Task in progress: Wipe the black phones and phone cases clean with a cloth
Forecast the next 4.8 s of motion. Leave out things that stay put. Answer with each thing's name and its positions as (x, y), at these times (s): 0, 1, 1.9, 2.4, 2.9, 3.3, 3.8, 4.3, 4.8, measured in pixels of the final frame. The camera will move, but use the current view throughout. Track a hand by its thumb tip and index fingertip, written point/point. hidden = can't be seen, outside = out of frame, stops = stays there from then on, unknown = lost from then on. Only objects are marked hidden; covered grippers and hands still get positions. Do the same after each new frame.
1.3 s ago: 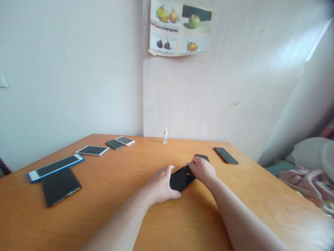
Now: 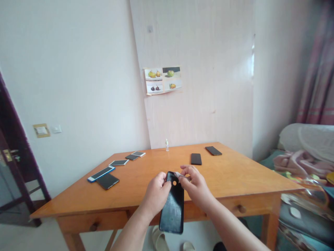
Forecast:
black phone case with white print: (173, 203) (173, 208) (164, 185) (168, 185) (178, 196) (173, 184) (165, 174) (170, 181) (177, 175)
small white cloth: (178, 176) (184, 180) (173, 205) (176, 193) (178, 176) (182, 179) (185, 190) (183, 191) (188, 186)
left hand: (171, 182)/(172, 184) (170, 185)/(172, 187) (160, 172)/(161, 171) (163, 171)/(164, 171) (175, 178)/(176, 179) (166, 169)/(167, 169) (156, 163)/(157, 163) (163, 167)/(163, 165) (176, 185)/(166, 171)
right hand: (180, 176)/(182, 179) (186, 180)/(187, 184) (175, 200)/(176, 202) (177, 190)/(180, 193) (181, 176)/(181, 179) (184, 181)/(184, 183) (187, 183)/(189, 188) (180, 188)/(181, 194) (186, 182)/(189, 189)

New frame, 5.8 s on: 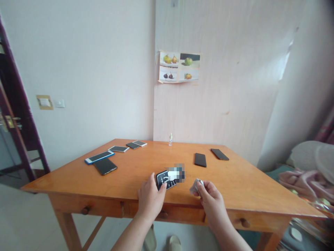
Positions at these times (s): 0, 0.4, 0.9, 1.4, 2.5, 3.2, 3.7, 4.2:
black phone case with white print: (170, 178) (171, 180) (176, 183) (177, 182) (176, 184) (173, 183) (175, 183) (176, 183)
small white cloth: (196, 188) (193, 182) (186, 179) (174, 190) (184, 172) (172, 181) (181, 180) (188, 180)
left hand: (164, 183)/(155, 175) (165, 191)/(159, 174) (171, 197)/(166, 175) stops
right hand: (199, 182)/(197, 187) (196, 176)/(197, 177) (188, 178)/(188, 181) (178, 188)/(178, 193) (182, 173)/(184, 178) (174, 182)/(174, 185) (184, 181)/(185, 185) (190, 183)/(191, 186)

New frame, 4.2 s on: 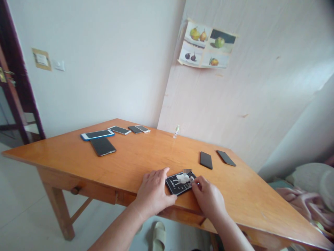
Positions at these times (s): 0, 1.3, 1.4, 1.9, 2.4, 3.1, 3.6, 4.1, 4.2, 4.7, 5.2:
small white cloth: (193, 181) (182, 179) (194, 174) (186, 173) (182, 171) (194, 174) (189, 171) (190, 173) (193, 173) (200, 178) (192, 178)
right hand: (195, 184)/(195, 188) (186, 182)/(186, 186) (197, 176)/(197, 181) (188, 176)/(188, 179) (184, 171)/(185, 176) (195, 174)/(194, 178) (192, 171)/(191, 176) (193, 175)/(192, 179) (196, 175)/(195, 178) (203, 180)/(200, 183) (197, 182)/(193, 182)

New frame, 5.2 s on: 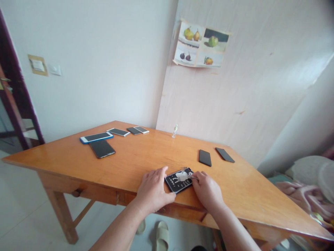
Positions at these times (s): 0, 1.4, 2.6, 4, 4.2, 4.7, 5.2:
black phone case with white print: (180, 180) (176, 182) (181, 176) (182, 163) (177, 168) (178, 169) (174, 169)
small white cloth: (192, 176) (175, 171) (194, 178) (173, 169) (190, 164) (189, 162) (179, 161)
left hand: (170, 194)/(168, 169) (169, 193)/(167, 169) (173, 188)/(172, 180) (166, 175)/(167, 176) (167, 175)/(167, 175) (168, 175)/(167, 174) (167, 174)/(165, 177)
right hand: (196, 179)/(192, 180) (177, 173)/(177, 177) (196, 177)/(194, 176) (177, 167)/(173, 169) (191, 156)/(188, 160) (190, 155)/(187, 159) (181, 157)/(180, 160)

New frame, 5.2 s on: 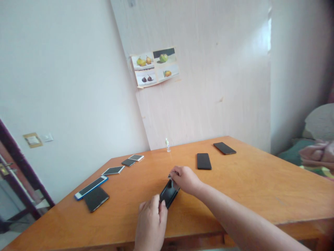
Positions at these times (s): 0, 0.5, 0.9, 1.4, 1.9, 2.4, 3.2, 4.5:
black phone case with white print: (170, 192) (168, 187) (173, 167) (175, 157) (176, 159) (179, 159) (178, 163) (172, 167)
small white cloth: (173, 181) (177, 176) (184, 157) (186, 154) (183, 157) (186, 157) (189, 156) (180, 167)
left hand: (162, 203)/(163, 206) (161, 195)/(161, 203) (165, 178)/(161, 169) (170, 158)/(171, 155) (173, 162)/(175, 160) (175, 162)/(176, 160) (174, 159)/(173, 159) (166, 157)/(164, 158)
right hand: (173, 175)/(173, 180) (176, 171)/(176, 175) (185, 157)/(183, 158) (188, 151)/(186, 152) (182, 153)/(180, 157) (185, 152)/(183, 158) (187, 149)/(186, 156) (180, 166)/(183, 172)

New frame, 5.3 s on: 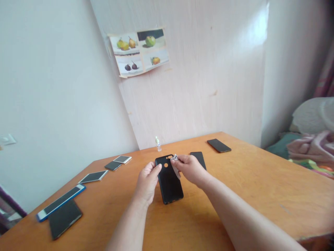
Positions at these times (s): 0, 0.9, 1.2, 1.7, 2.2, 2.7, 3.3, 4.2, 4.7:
black phone case with white print: (169, 180) (156, 172) (170, 181) (157, 168) (155, 164) (154, 163) (153, 164) (157, 166) (158, 168)
small white cloth: (176, 165) (173, 185) (178, 170) (175, 173) (165, 184) (164, 185) (165, 186) (176, 172) (175, 173)
left hand: (164, 165)/(163, 164) (149, 161)/(147, 164) (164, 166)/(164, 166) (148, 162)/(146, 165) (143, 162)/(144, 168) (142, 162)/(144, 168) (142, 162)/(143, 168) (147, 162)/(147, 168) (148, 163)/(147, 169)
right hand: (173, 163)/(175, 169) (171, 180)/(177, 185) (173, 165)/(178, 172) (171, 170)/(176, 176) (162, 178)/(167, 187) (161, 178)/(168, 186) (160, 181)/(166, 188) (170, 166)/(175, 172) (172, 163)/(177, 170)

